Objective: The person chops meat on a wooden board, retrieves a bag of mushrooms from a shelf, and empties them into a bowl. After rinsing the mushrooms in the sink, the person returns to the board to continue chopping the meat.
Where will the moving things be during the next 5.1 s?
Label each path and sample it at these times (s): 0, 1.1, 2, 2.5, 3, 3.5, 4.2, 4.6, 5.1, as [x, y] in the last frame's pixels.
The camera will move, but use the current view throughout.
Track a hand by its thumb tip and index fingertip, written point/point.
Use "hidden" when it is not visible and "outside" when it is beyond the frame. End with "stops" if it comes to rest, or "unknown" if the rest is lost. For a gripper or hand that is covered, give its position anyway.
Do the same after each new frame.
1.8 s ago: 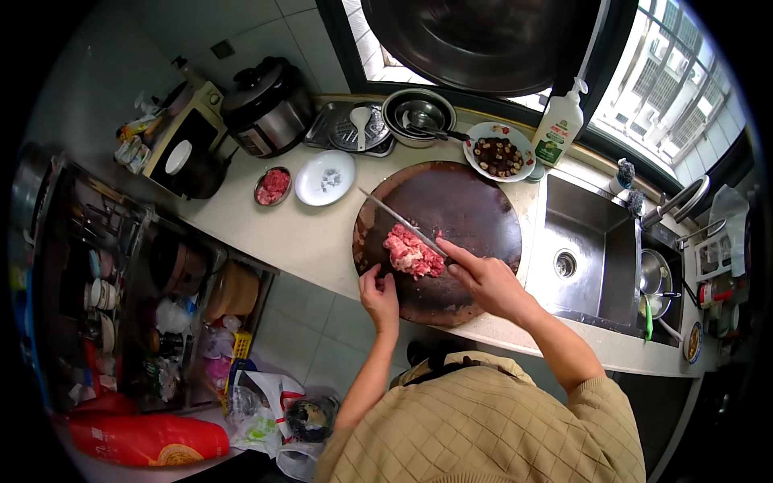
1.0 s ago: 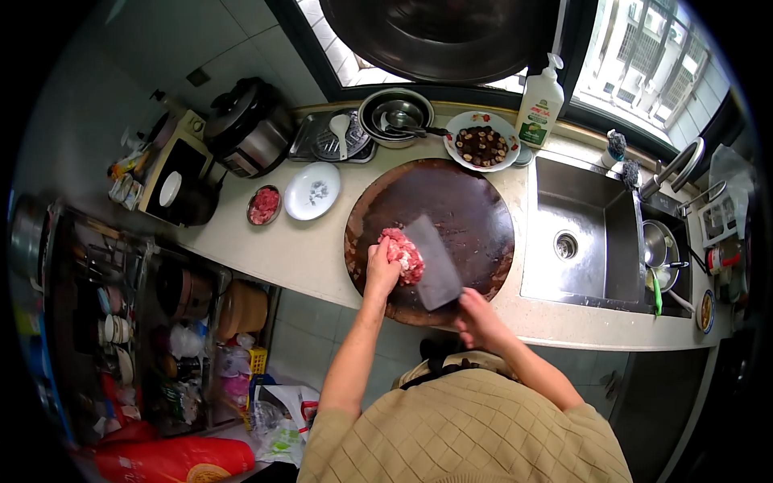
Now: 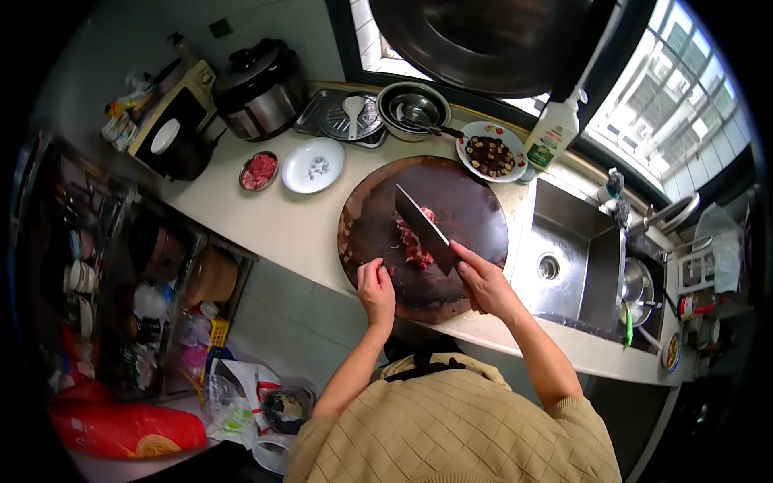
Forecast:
metal cleaver: [428, 231] [441, 226] [435, 211] [422, 239] [433, 234] [433, 212] [430, 218] [433, 221] [449, 200]
left hand: [381, 268]/[379, 261] [413, 231]/[414, 225] [395, 260]/[388, 250] [384, 268]/[377, 256] [385, 271]/[381, 264] stops
right hand: [461, 267]/[453, 245] [465, 267]/[464, 244] [466, 274]/[463, 246] [457, 284]/[452, 259] [467, 272]/[462, 254] [471, 269]/[469, 252] [470, 263]/[464, 251] [471, 260]/[463, 250] [488, 258]/[482, 241]

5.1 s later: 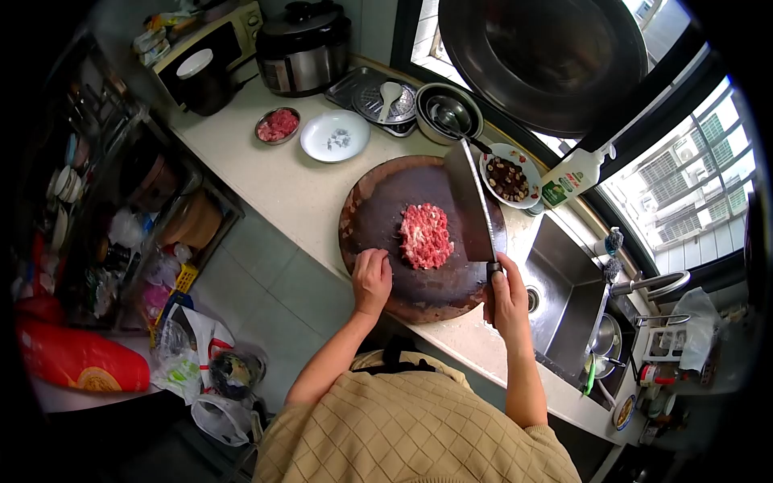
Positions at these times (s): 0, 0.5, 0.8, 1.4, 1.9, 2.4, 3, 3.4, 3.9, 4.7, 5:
metal cleaver: [472, 206] [469, 211] [451, 219] [418, 245] [425, 247] [430, 236] [422, 235] [426, 263] [446, 205] [438, 198] [430, 223]
left hand: [385, 259]/[386, 252] [384, 260]/[385, 252] [375, 256]/[375, 248] [366, 257]/[365, 248] [365, 258]/[365, 249] [377, 263]/[377, 261] [421, 282]/[435, 296] [418, 277]/[431, 289] [416, 266]/[425, 276] [394, 245]/[396, 263] [405, 250]/[401, 271]
right hand: [495, 272]/[491, 254] [484, 283]/[486, 264] [478, 286]/[475, 266] [446, 295]/[447, 280] [455, 291]/[451, 278] [443, 282]/[440, 270] [433, 290]/[422, 279] [427, 293]/[425, 277] [421, 293]/[439, 265] [387, 266]/[405, 248] [398, 269]/[400, 256]

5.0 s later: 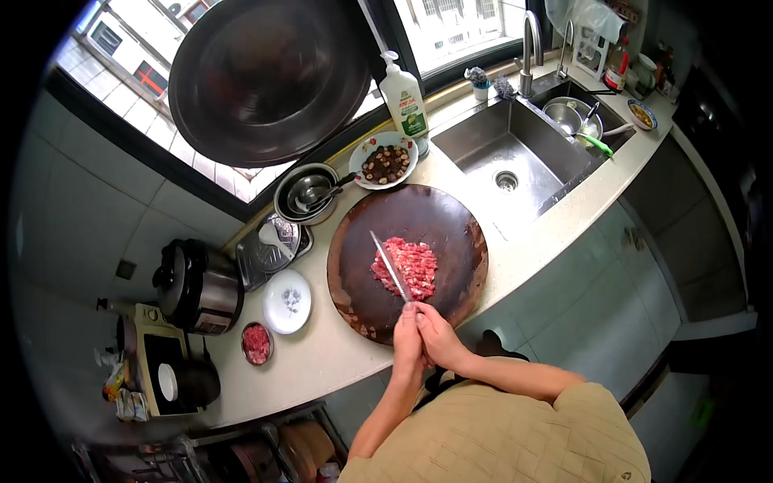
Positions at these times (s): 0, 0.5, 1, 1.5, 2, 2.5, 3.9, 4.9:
metal cleaver: [391, 268] [392, 251] [392, 236] [387, 251] [393, 276] [382, 280] [422, 234] [410, 268]
left hand: [405, 301]/[423, 310] [414, 297]/[431, 302] [427, 296]/[435, 298] [425, 302]/[436, 302] [426, 305]/[438, 308] [415, 306]/[433, 308] [452, 295]/[457, 300] [441, 299]/[451, 311]
right hand: [419, 313]/[410, 305] [430, 309]/[419, 295] [443, 303]/[425, 287] [442, 302]/[426, 292] [439, 304]/[428, 303] [427, 305]/[414, 301] [465, 297]/[452, 280] [452, 296]/[437, 308]

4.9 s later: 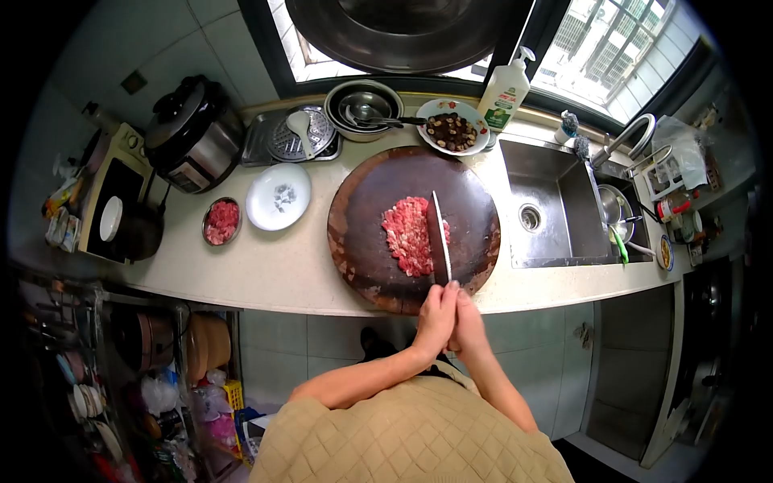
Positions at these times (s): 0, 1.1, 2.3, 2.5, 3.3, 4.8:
metal cleaver: [440, 239] [443, 244] [418, 226] [453, 208] [424, 226] [435, 246]
left hand: [452, 284]/[449, 300] [439, 289]/[437, 296] [429, 272]/[443, 287] [433, 284]/[432, 276] [420, 238]/[390, 230] [412, 245]/[392, 231]
right hand: [465, 288]/[441, 290] [452, 290]/[436, 289] [443, 277]/[433, 271] [471, 264]/[466, 253] [475, 241]/[479, 231] [461, 278]/[454, 270]

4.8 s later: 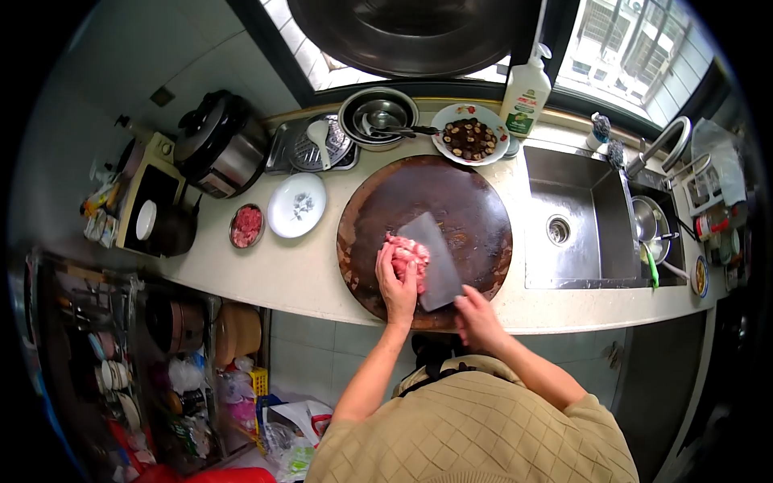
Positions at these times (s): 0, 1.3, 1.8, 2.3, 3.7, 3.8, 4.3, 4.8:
metal cleaver: [435, 263] [439, 226] [442, 208] [426, 244] [414, 246] [412, 243] [430, 255] [429, 240]
pile of minced meat: [408, 260] [427, 242] stops
left hand: [410, 262]/[391, 247] [408, 269]/[403, 272] [472, 273]/[484, 269] [457, 282]/[472, 288] [464, 286]/[479, 298] [462, 290]/[476, 298] [466, 281]/[483, 291] [467, 282]/[485, 281]
right hand: [457, 299]/[454, 289] [466, 269]/[461, 234] [473, 289]/[470, 256] [461, 297]/[458, 273] [466, 305]/[458, 276] [466, 307]/[458, 279] [467, 304]/[462, 284] [474, 303]/[468, 277]

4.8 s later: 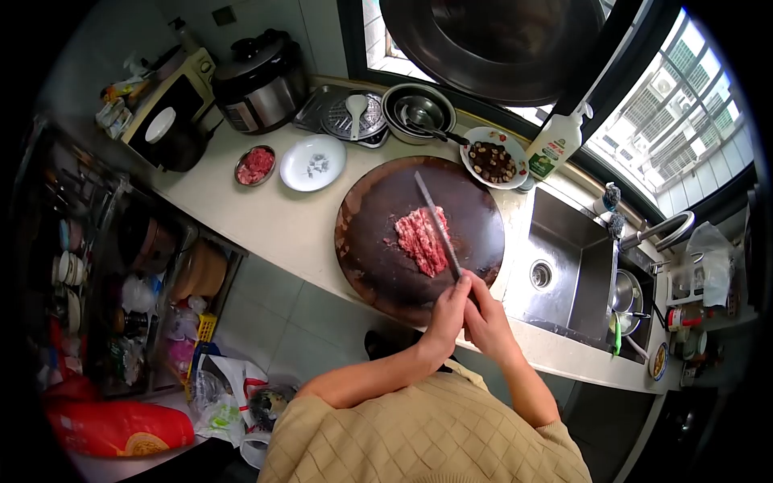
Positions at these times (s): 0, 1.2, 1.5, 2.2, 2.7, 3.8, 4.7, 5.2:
metal cleaver: [438, 228] [474, 209] [466, 219] [463, 218] [454, 277] [430, 225] [446, 232] [473, 212]
left hand: [462, 276]/[476, 283] [480, 270]/[485, 277] [483, 273]/[490, 289] [480, 270]/[486, 285] [463, 329]/[458, 336] [445, 289]/[454, 295] [470, 275]/[475, 288] [486, 261]/[491, 274]
right hand: [462, 298]/[462, 274] [476, 278]/[485, 250] [478, 283]/[478, 262] [471, 283]/[472, 266] [456, 327]/[450, 326] [438, 302]/[447, 272] [463, 288]/[461, 270] [480, 273]/[478, 256]

